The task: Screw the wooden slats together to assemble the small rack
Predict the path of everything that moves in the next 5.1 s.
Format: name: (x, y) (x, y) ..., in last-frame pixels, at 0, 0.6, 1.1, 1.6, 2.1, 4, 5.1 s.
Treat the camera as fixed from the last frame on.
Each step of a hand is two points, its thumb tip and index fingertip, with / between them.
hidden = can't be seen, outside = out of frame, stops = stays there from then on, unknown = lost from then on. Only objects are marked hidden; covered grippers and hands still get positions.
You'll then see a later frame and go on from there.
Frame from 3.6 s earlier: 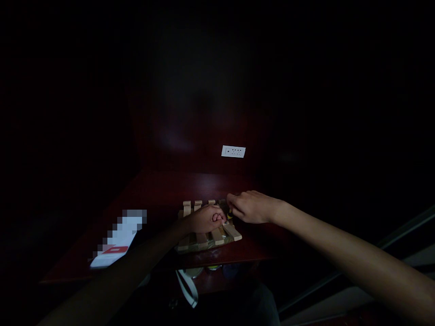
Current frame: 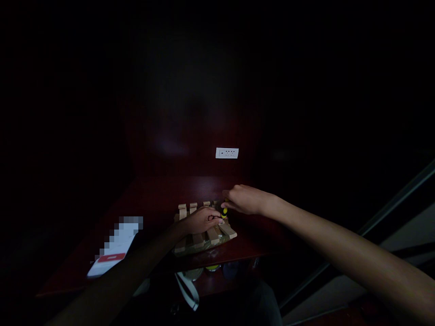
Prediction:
left hand: (221, 222)/(219, 226) (222, 222)/(219, 228) (222, 221)/(221, 227) (224, 222)/(218, 226) (223, 233)/(225, 227) (214, 245)/(226, 233) (213, 243)/(226, 231)
right hand: (223, 206)/(228, 203) (224, 208)/(228, 206) (227, 208)/(225, 206) (222, 207)/(230, 203) (217, 207)/(231, 207) (227, 207)/(216, 209) (233, 209)/(225, 205)

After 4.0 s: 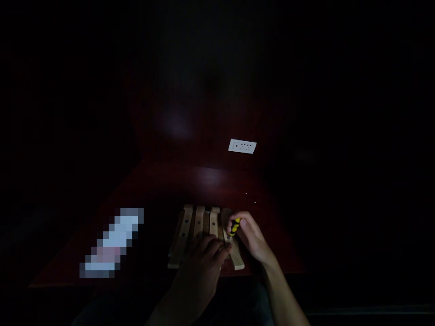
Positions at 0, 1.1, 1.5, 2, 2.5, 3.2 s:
yellow and black screwdriver: (235, 227) (238, 230) (247, 241) (246, 242) (242, 242) (244, 237)
left hand: (220, 261)/(236, 249) (220, 260)/(235, 247) (215, 270)/(235, 255) (216, 273)/(236, 255) (219, 272)/(237, 254) (222, 270)/(237, 254)
right hand: (241, 220)/(227, 218) (251, 230)/(240, 222) (255, 250)/(250, 240) (245, 247)/(244, 242) (248, 247)/(240, 238) (252, 241)/(243, 233)

